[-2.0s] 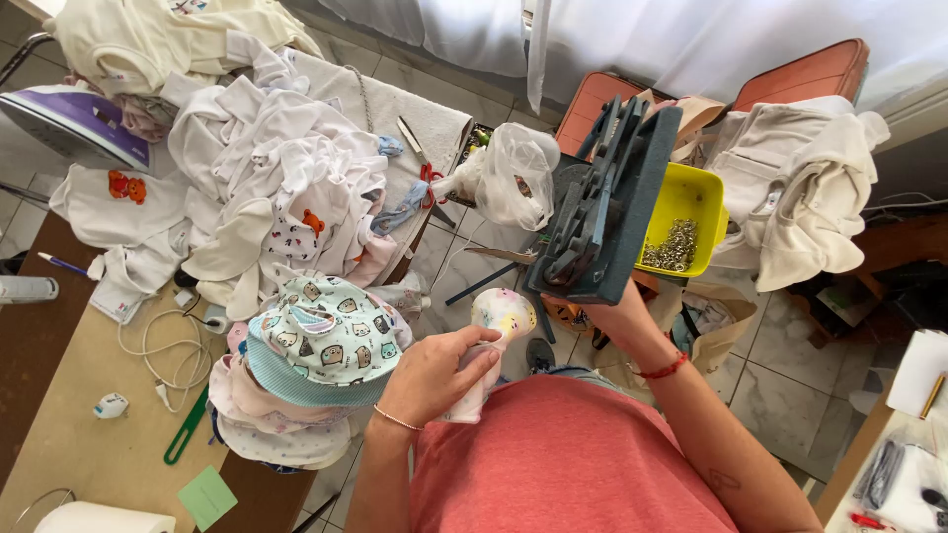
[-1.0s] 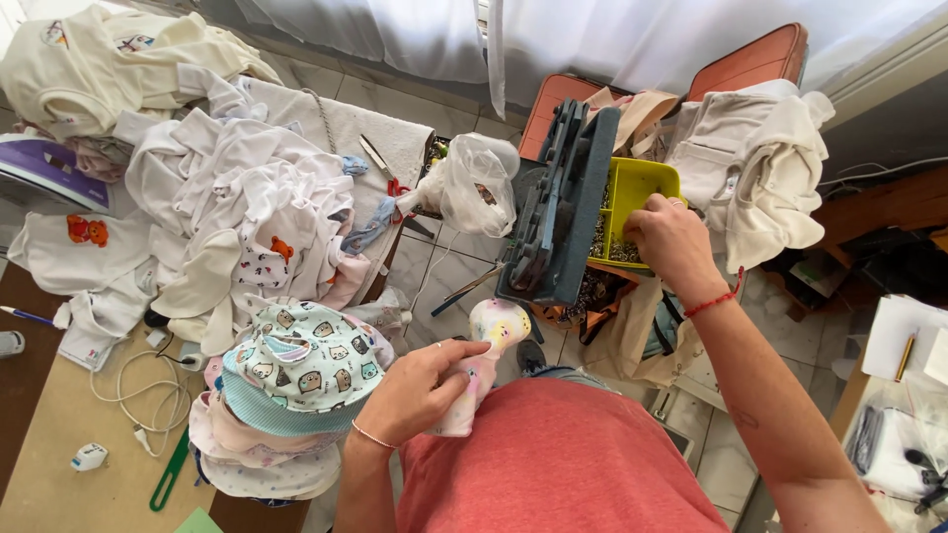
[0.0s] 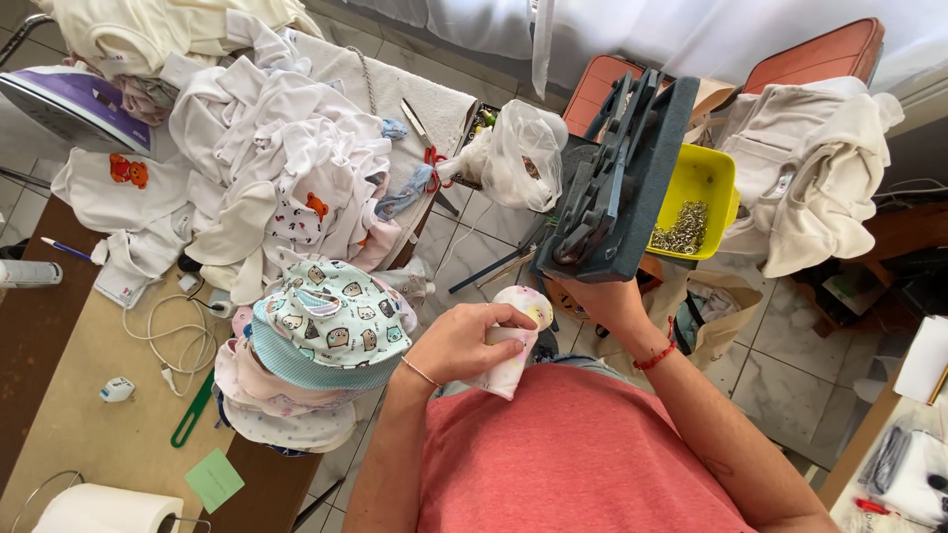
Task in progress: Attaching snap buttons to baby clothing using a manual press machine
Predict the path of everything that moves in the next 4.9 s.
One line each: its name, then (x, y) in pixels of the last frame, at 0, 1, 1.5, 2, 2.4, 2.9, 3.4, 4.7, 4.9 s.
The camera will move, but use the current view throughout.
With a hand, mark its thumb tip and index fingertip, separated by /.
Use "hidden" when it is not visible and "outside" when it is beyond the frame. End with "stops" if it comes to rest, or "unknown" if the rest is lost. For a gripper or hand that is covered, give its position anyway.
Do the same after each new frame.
white bib with pastel animal print: (514, 330) (549, 320) (559, 302) (547, 291) (550, 296) (553, 291) (522, 302) (529, 308) (529, 307)
left hand: (517, 349)/(531, 331) (531, 292)/(533, 284) (542, 257)/(543, 265) (536, 256)/(531, 261) (535, 255)/(532, 259) (540, 261)/(535, 265) (523, 291)/(521, 306) (518, 295)/(517, 301) (514, 295)/(515, 300)
right hand: (562, 258)/(566, 264) (559, 304)/(554, 310) (575, 268)/(570, 260) (560, 259)/(568, 284) (585, 272)/(570, 259) (563, 273)/(574, 286) (651, 173)/(661, 182) (572, 281)/(563, 262) (580, 255)/(576, 240)

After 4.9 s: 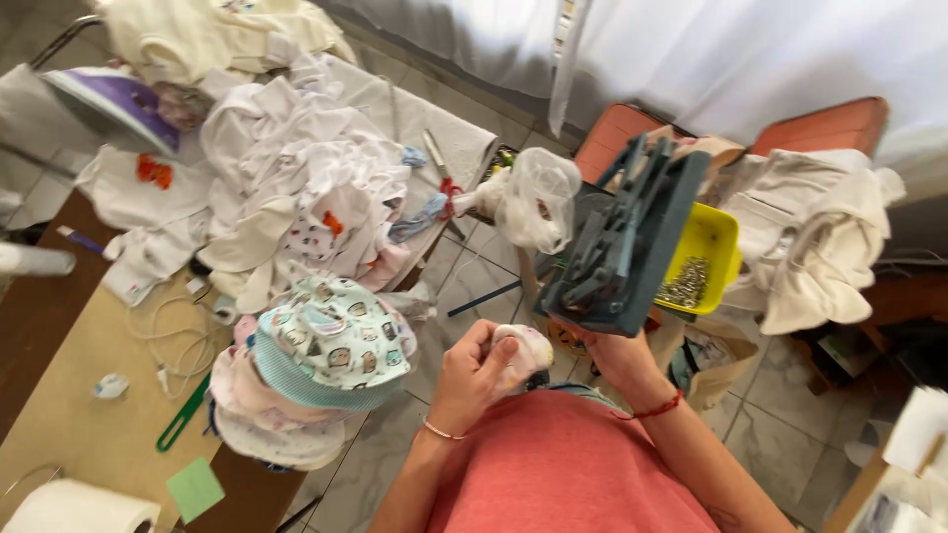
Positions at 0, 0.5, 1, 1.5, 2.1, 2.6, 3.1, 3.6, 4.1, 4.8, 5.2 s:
white bib with pastel animal print: (521, 352) (537, 342) (534, 333) (542, 358) (526, 349) (516, 351) (501, 356) (513, 373) (462, 397) (499, 386) (500, 372)
left hand: (508, 339)/(509, 344) (520, 335)/(516, 350) (524, 333)/(517, 348) (516, 342)/(517, 348) (509, 342)/(510, 348) (508, 339)/(509, 345) (501, 339)/(503, 345) (532, 431)/(535, 432) (439, 382)/(443, 384) (503, 374)/(502, 378) (508, 370)/(511, 374)
right hand: (575, 303)/(573, 288) (592, 307)/(594, 295) (660, 281)/(662, 278) (663, 280)/(664, 275) (669, 285)/(670, 279) (591, 293)/(598, 298) (557, 307)/(561, 296) (541, 331)/(524, 342) (493, 395)/(475, 374) (507, 375)/(513, 389) (516, 377)/(528, 374)

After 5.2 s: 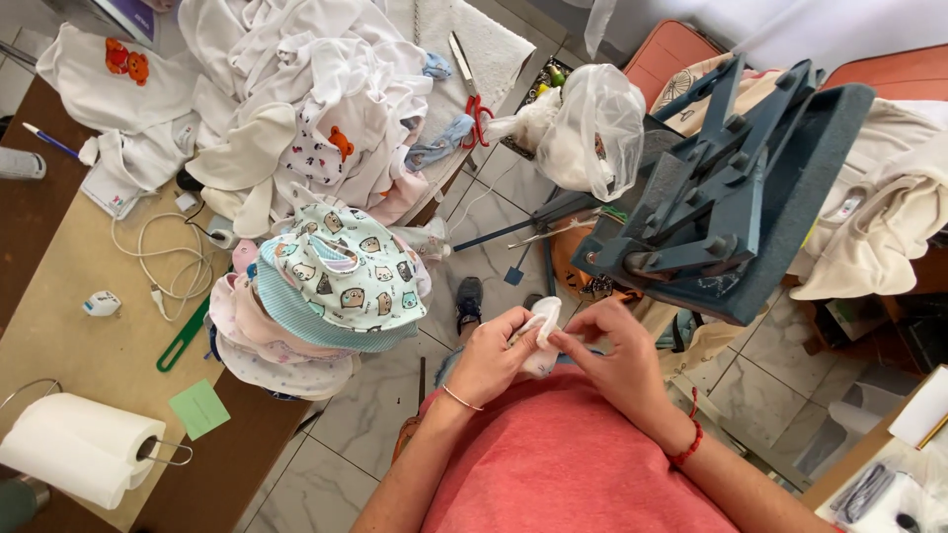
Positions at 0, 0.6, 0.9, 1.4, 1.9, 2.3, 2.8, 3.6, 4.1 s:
white bib with pastel animal print: (541, 335) (556, 340) (574, 306) (570, 284) (575, 280) (576, 278) (537, 282) (353, 271) (353, 271)
pale pink bib with small dark print: (314, 158) (314, 158) (314, 158) (314, 158) (314, 158) (314, 158) (314, 158) (301, 108) (536, 346)
left hand: (542, 328)/(543, 332) (569, 319)/(567, 317) (588, 284)/(584, 284) (578, 259)/(573, 260) (576, 257)/(570, 258) (573, 260)/(570, 260) (513, 316)/(517, 287) (319, 179)/(326, 169) (469, 307)/(521, 329)
right hand: (551, 337)/(565, 335) (586, 312)/(577, 312) (613, 285)/(613, 277) (614, 264)/(616, 257) (616, 261)/(615, 254) (620, 256)/(619, 246) (539, 314)/(536, 310) (583, 338)/(538, 309) (557, 390)/(536, 398)

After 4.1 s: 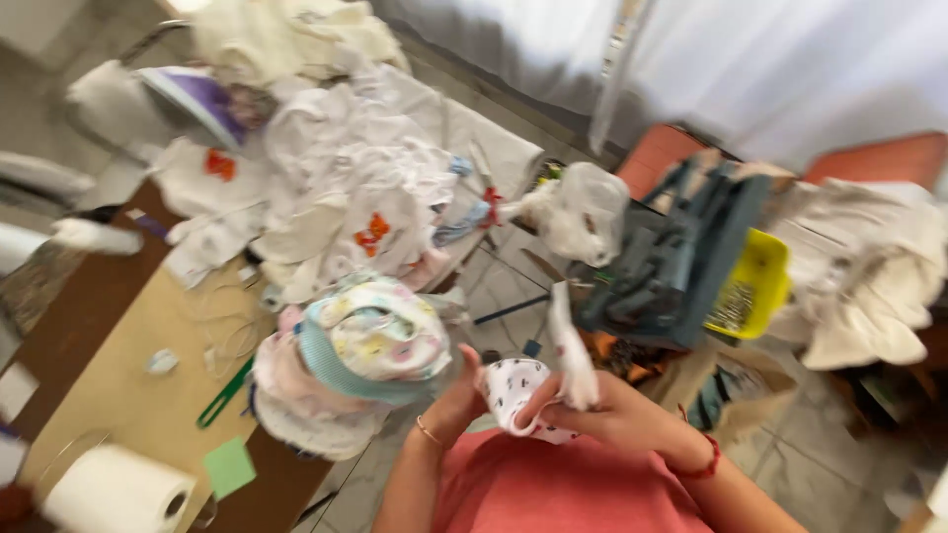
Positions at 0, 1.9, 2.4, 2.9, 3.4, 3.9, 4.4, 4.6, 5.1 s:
pale pink bib with small dark print: (536, 391) hidden (666, 348) (643, 376) (608, 416) (580, 401) (517, 338) (524, 348) (563, 360)
left hand: (475, 350)/(522, 374) (588, 37)/(590, 60) unknown
right hand: (544, 413)/(527, 421) (672, 278)/(678, 277) (708, 307)/(710, 301) (700, 328)/(688, 336) (651, 405)/(637, 410) (611, 375)/(610, 378) (592, 307)/(593, 307) (601, 309)/(598, 302) (680, 296)/(680, 288)

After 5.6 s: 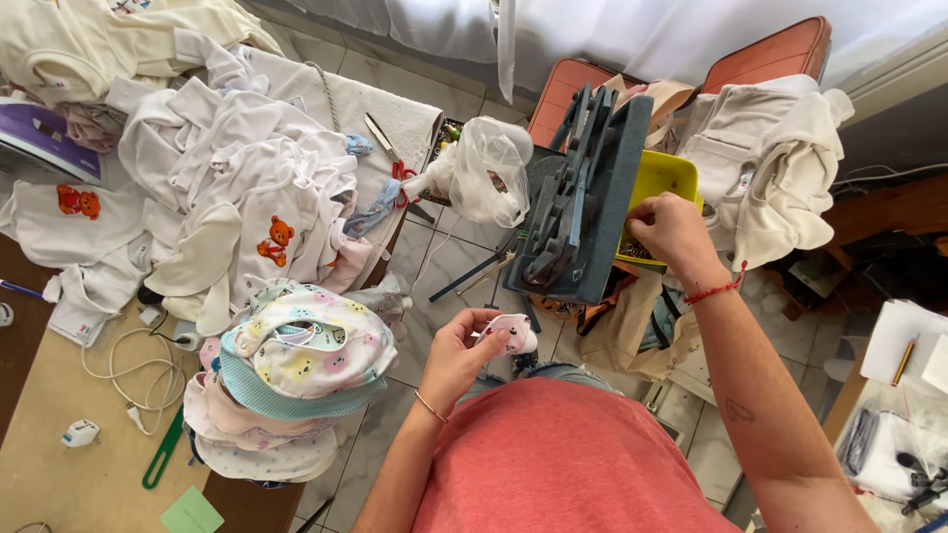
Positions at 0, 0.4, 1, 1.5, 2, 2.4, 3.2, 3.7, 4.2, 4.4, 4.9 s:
pale pink bib with small dark print: (511, 335) (507, 329) (502, 320) (500, 314) (515, 312) (492, 274) (518, 297) (488, 312) (507, 311) (500, 323) (504, 324)
left hand: (510, 334)/(503, 315) (507, 322)/(505, 312) (497, 308)/(497, 304) (496, 305)/(499, 301) (505, 282)/(509, 285) (503, 273)/(500, 279) (502, 270)/(499, 278) (498, 313)/(492, 317) (499, 317)/(500, 323) stops
right hand: (630, 225)/(630, 218) (633, 224)/(632, 219) (573, 257)/(570, 254) (531, 281)/(532, 273) (523, 281)/(527, 293) (536, 272)/(541, 282) (548, 252)/(554, 260) (625, 195)/(629, 207) (623, 178)/(630, 184) (633, 177)/(628, 181) (531, 287)/(526, 272)

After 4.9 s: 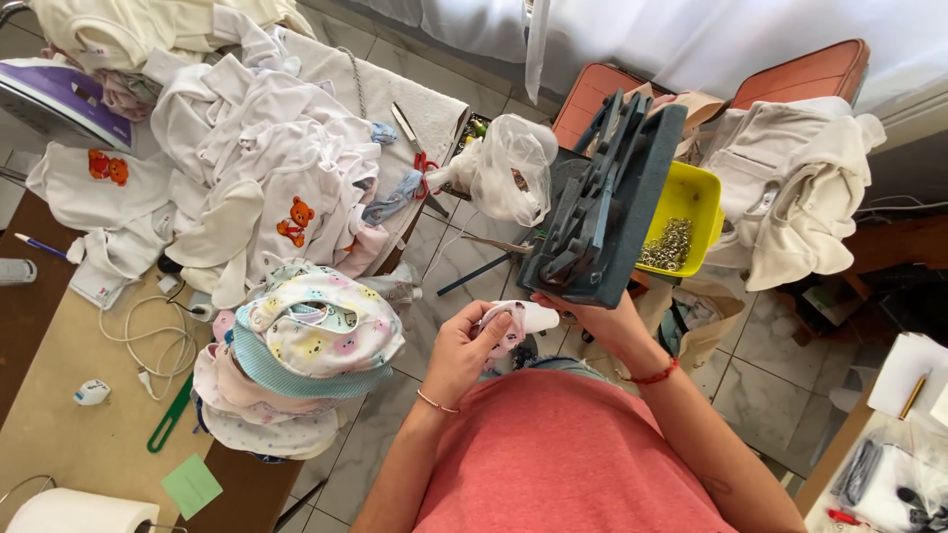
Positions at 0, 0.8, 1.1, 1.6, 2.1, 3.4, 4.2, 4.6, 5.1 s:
pale pink bib with small dark print: (515, 323) (530, 320) (520, 320) (504, 315) (498, 322) (480, 374) (496, 364) (521, 335) (519, 294)
left hand: (508, 315)/(511, 322) (526, 314)/(526, 323) (521, 308)/(521, 315) (503, 304)/(504, 308) (497, 307)/(500, 310) (478, 354)/(478, 359) (506, 358)/(494, 324) (527, 312)/(523, 311) (520, 275)/(517, 279)
right hand: (544, 288)/(541, 274) (660, 239)/(661, 235) (658, 243)/(661, 241) (568, 284)/(567, 277) (555, 293)/(560, 285) (507, 390)/(507, 395) (517, 350)/(510, 345) (547, 302)/(545, 311) (552, 278)/(553, 272)

